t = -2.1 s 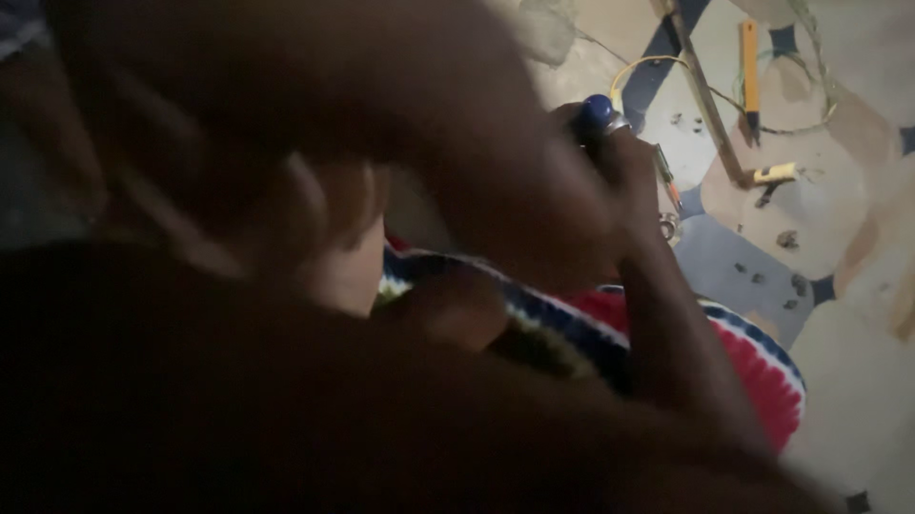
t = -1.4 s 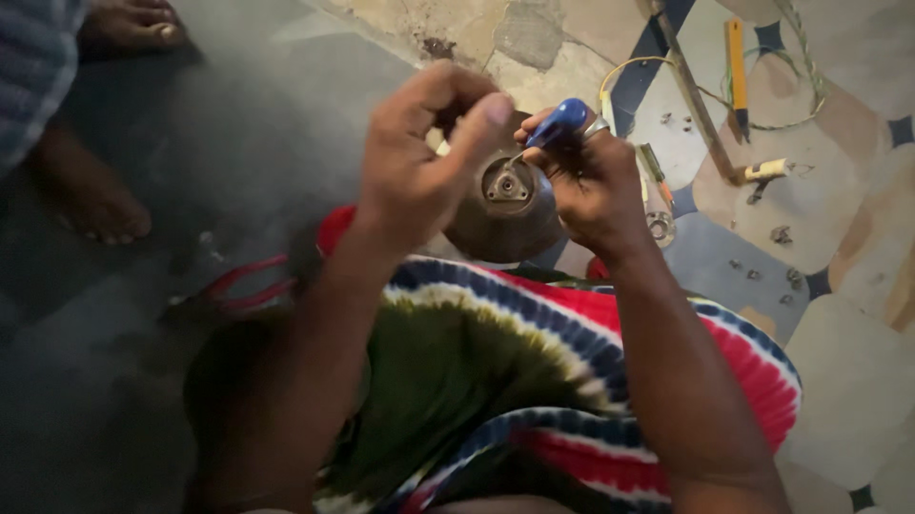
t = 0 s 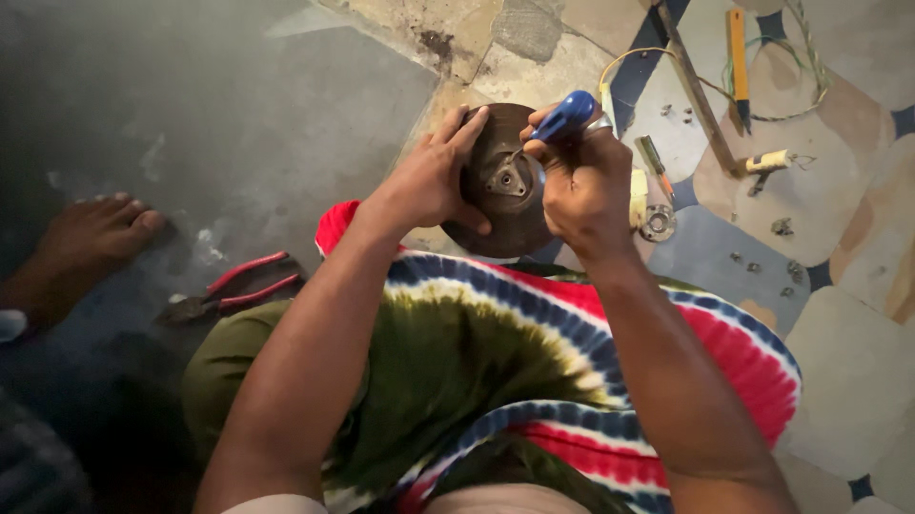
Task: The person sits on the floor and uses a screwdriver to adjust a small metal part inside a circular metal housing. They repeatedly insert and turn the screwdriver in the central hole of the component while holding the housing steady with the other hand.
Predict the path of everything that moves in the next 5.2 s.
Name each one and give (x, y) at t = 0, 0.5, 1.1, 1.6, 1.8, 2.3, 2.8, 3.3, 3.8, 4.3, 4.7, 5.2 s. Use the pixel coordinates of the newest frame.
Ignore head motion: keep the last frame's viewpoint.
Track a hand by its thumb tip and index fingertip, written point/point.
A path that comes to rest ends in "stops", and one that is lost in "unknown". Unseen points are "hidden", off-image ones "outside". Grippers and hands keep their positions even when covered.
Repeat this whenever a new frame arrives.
blue-handled screwdriver: (558, 121) (596, 120) (762, 108) (690, 116) (670, 118) (666, 120) (685, 102) (595, 189) (572, 175) (575, 157) (563, 159) (556, 167)
left hand: (479, 237)/(484, 106) (489, 235)/(474, 107) (473, 200)/(444, 128) (475, 193)/(457, 138) (474, 192)/(457, 135) (467, 204)/(446, 125) (467, 203)/(443, 124) (465, 205)/(442, 128) (466, 205)/(444, 128) (498, 202)/(455, 112) (496, 205)/(467, 114) (496, 204)/(471, 116)
right hand: (534, 137)/(537, 119) (571, 123)/(582, 108) (733, 120)/(734, 115) (670, 124)/(680, 119) (659, 125)/(671, 116) (658, 129)/(669, 114) (665, 102)/(681, 107) (578, 195)/(577, 180) (550, 187)/(557, 181) (551, 170)/(553, 165) (542, 175)/(546, 174) (535, 179)/(544, 176)

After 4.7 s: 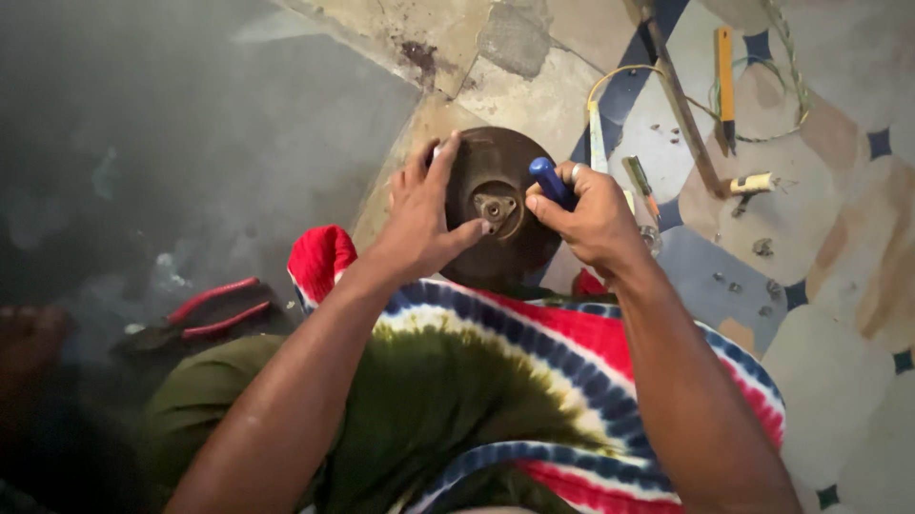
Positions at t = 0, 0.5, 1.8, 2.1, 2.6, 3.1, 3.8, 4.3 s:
blue-handled screwdriver: (553, 184) (546, 193) (540, 195) (542, 192) (553, 175) (821, 243) (520, 199) (531, 192)
left hand: (481, 230)/(451, 132) (482, 230)/(456, 134) (482, 227)/(461, 131) (482, 227)/(459, 131) (483, 230)/(455, 132) (480, 208)/(458, 134) stops
right hand: (531, 200)/(535, 198) (524, 205)/(533, 201) (518, 198)/(536, 206) (518, 196)/(535, 202) (523, 193)/(531, 193) (726, 247)/(721, 198) (508, 206)/(516, 196) (511, 200)/(518, 190)

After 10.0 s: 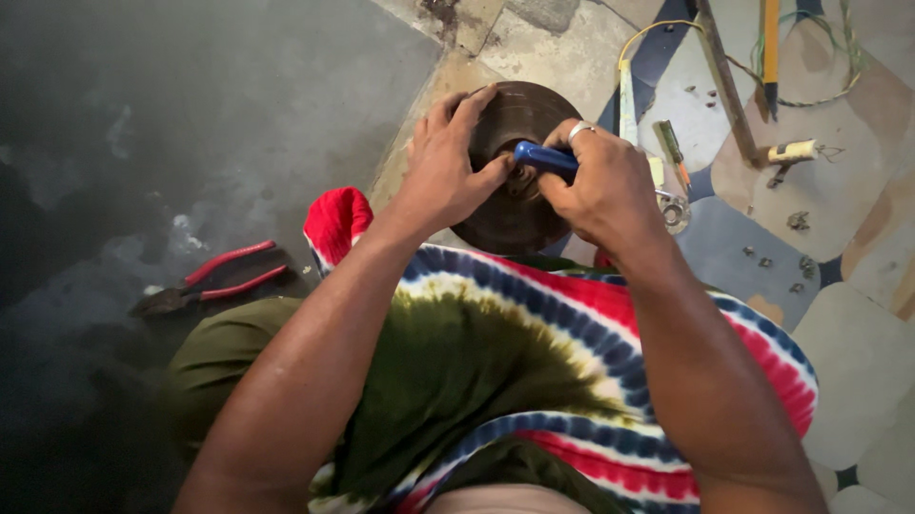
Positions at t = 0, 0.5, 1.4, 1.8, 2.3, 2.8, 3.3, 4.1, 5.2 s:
blue-handled screwdriver: (550, 161) (556, 159) (561, 159) (554, 163) (548, 168) (547, 166) (547, 168) (553, 162) (662, 147)
right hand: (542, 171)/(550, 153) (550, 176)/(552, 156) (547, 172)/(552, 154) (549, 176)/(548, 156) (545, 179)/(545, 160) (545, 178)/(546, 159) (541, 180)/(546, 164) (544, 167)/(556, 150) (639, 162)/(674, 88)

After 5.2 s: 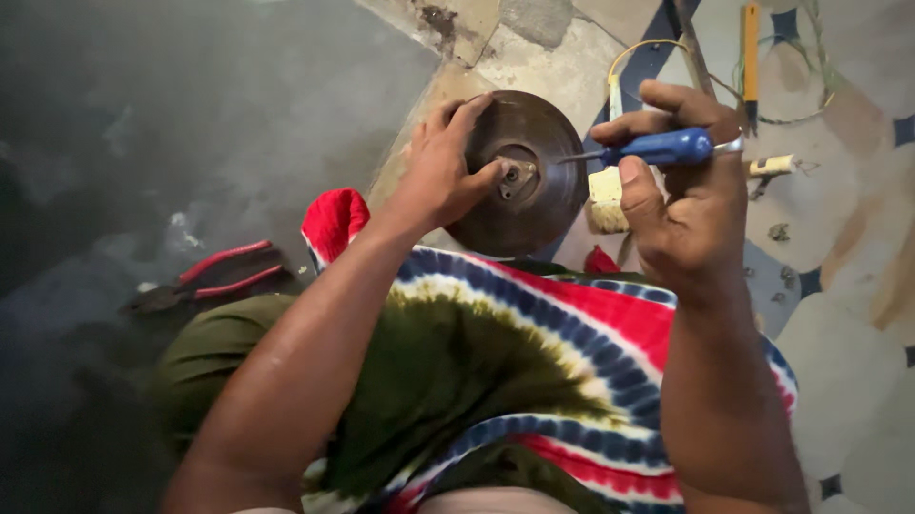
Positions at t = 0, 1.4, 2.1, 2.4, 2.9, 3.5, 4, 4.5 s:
blue-handled screwdriver: (646, 150) (614, 161) (615, 161) (613, 153) (591, 151) (582, 155) (581, 156) (588, 144)
right hand: (625, 164)/(657, 95) (605, 175)/(620, 111) (607, 177)/(621, 114) (597, 171)/(629, 101) (583, 160)/(623, 114) (570, 170)/(652, 141) (569, 178)/(650, 140) (586, 160)/(639, 131)

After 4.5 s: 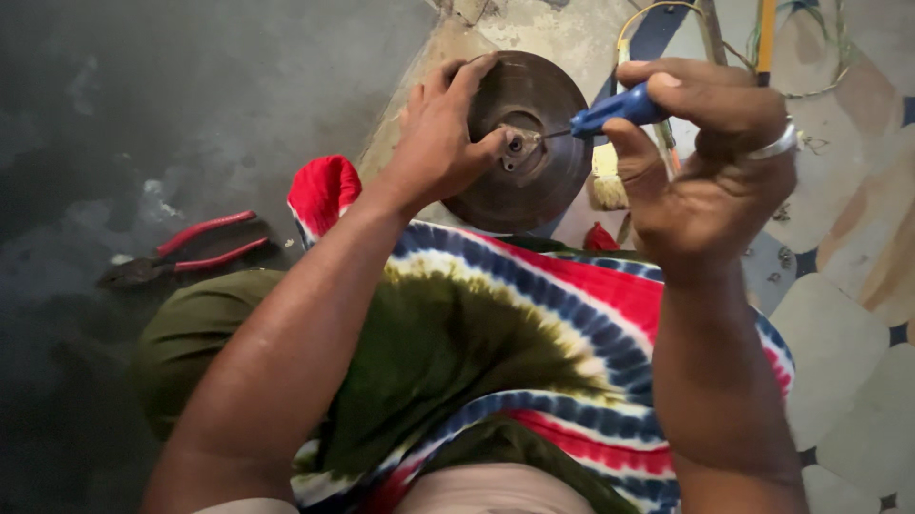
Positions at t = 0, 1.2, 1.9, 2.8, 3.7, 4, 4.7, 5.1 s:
blue-handled screwdriver: (610, 114) (594, 130) (568, 125) (612, 165) (602, 146) (602, 149) (622, 138) (623, 137)
left hand: (502, 138)/(490, 54) (502, 123)/(478, 62) (473, 110)/(471, 59) (472, 101)/(480, 57) (443, 132)/(478, 66) (444, 119)/(458, 106) (441, 131)/(428, 119) (495, 189)/(504, 66)
right hand: (607, 133)/(670, 101) (592, 143)/(624, 105) (545, 140)/(573, 85) (540, 159)/(635, 182) (559, 125)/(635, 160) (579, 116)/(635, 156) (602, 99)/(651, 154) (589, 97)/(655, 125)

